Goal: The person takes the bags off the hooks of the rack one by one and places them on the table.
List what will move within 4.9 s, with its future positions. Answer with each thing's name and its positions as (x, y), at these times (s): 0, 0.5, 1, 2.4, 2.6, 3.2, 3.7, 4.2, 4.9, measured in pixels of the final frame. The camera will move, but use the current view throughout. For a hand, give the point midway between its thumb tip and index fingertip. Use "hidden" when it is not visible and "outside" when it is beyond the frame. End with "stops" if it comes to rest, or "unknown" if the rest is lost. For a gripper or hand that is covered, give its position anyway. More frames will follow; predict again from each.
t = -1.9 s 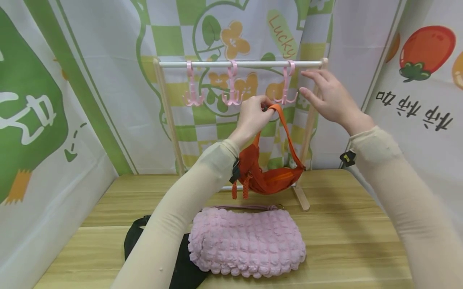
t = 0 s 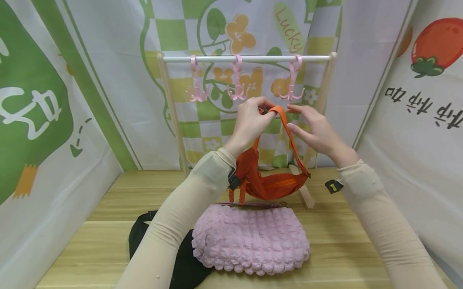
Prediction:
orange waist bag: (271, 185) (270, 185) (270, 185) (273, 189) (274, 189) (277, 191) (278, 191) (277, 188) (277, 187)
left hand: (269, 110) (268, 111) (264, 113) (256, 115) (256, 117) (256, 120) (253, 122) (251, 123) (250, 127)
right hand: (280, 117) (274, 129) (276, 133) (286, 127) (288, 127) (293, 127) (300, 128) (305, 130) (309, 130)

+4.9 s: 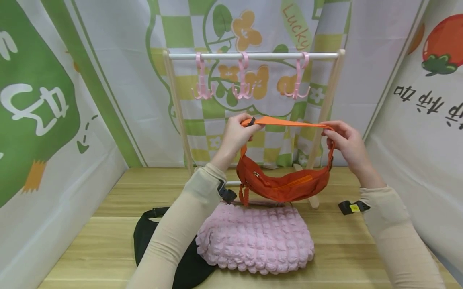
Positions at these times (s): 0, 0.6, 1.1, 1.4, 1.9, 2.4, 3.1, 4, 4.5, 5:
orange waist bag: (282, 186) (285, 186) (285, 185) (286, 185) (287, 184) (291, 186) (294, 190) (301, 191) (308, 194) (314, 197)
left hand: (255, 125) (253, 128) (252, 130) (251, 131) (250, 130) (251, 132) (252, 139) (255, 140) (260, 144) (264, 147)
right hand: (315, 129) (319, 131) (321, 132) (324, 131) (328, 136) (332, 139) (335, 143) (341, 144) (345, 150) (351, 154)

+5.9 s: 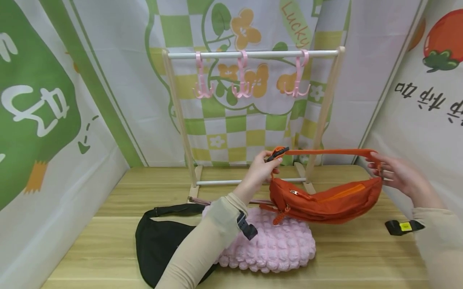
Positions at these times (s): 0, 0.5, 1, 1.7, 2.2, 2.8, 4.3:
orange waist bag: (326, 202) (333, 211) (339, 219) (349, 224) (344, 227) (340, 227) (332, 223)
left hand: (273, 156) (281, 165) (286, 172) (292, 174) (287, 174) (283, 177) (270, 187)
right hand: (361, 158) (367, 163) (368, 171) (374, 174) (366, 185) (363, 190) (358, 195)

